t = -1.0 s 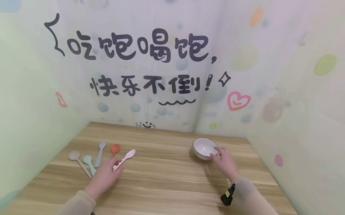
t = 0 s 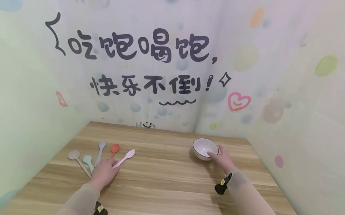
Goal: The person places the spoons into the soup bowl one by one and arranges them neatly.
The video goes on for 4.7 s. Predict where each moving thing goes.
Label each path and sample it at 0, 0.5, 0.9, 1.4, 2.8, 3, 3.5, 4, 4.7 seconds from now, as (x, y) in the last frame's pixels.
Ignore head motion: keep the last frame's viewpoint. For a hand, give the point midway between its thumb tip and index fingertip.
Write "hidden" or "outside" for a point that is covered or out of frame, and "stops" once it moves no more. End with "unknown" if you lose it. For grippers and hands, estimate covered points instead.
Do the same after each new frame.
white bowl with dark rim: (205, 149) (205, 149) (204, 149) (197, 151) (175, 159) (173, 160) (170, 162) stops
right hand: (212, 149) (211, 150) (210, 151) (205, 153) (184, 158) (181, 159) (178, 161) (178, 162) (179, 167)

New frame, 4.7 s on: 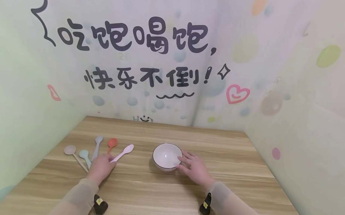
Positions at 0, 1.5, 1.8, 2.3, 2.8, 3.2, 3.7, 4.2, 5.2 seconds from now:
pink spoon: (121, 155) (133, 151) (138, 149) (145, 150) (151, 151) (155, 154) (158, 156) (160, 157) (162, 156)
left hand: (115, 161) (126, 155) (130, 152) (137, 151) (143, 151) (147, 152) (151, 154) (152, 155) (154, 153)

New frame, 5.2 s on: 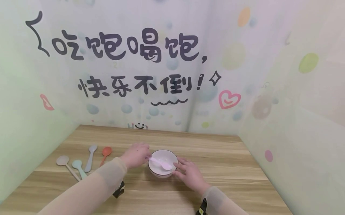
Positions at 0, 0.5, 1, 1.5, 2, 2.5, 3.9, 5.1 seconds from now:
left hand: (149, 159) (151, 158) (153, 156) (153, 157) (145, 154) (132, 150) (102, 155) (103, 164)

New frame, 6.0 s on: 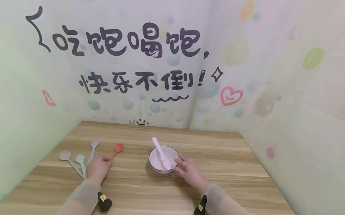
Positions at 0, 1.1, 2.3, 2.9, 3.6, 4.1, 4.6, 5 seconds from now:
orange spoon: (113, 156) (122, 148) (138, 150) (145, 150) (153, 154) (154, 156) (155, 158) (156, 160)
left hand: (111, 160) (118, 154) (131, 153) (137, 152) (146, 155) (149, 157) stops

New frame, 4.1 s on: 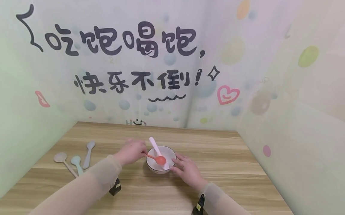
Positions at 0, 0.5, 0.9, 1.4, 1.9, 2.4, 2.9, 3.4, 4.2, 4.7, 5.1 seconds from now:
left hand: (146, 157) (147, 158) (148, 158) (149, 157) (153, 157) (155, 156) (151, 153) (137, 148) (115, 148) (99, 148) (88, 149)

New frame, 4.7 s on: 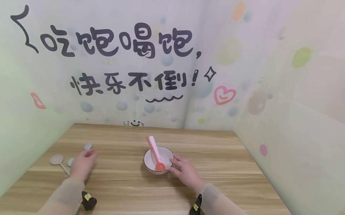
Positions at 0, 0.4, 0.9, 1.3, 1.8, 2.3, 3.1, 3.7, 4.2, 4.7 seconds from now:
gray-blue spoon: (87, 149) (87, 149) (86, 153) (86, 155) (88, 155) (92, 155) (104, 157) (112, 160) (120, 162) (125, 165)
left hand: (96, 149) (84, 150) (85, 153) (85, 156) (86, 158) (90, 157) (102, 159) (109, 163) (116, 166) (121, 170)

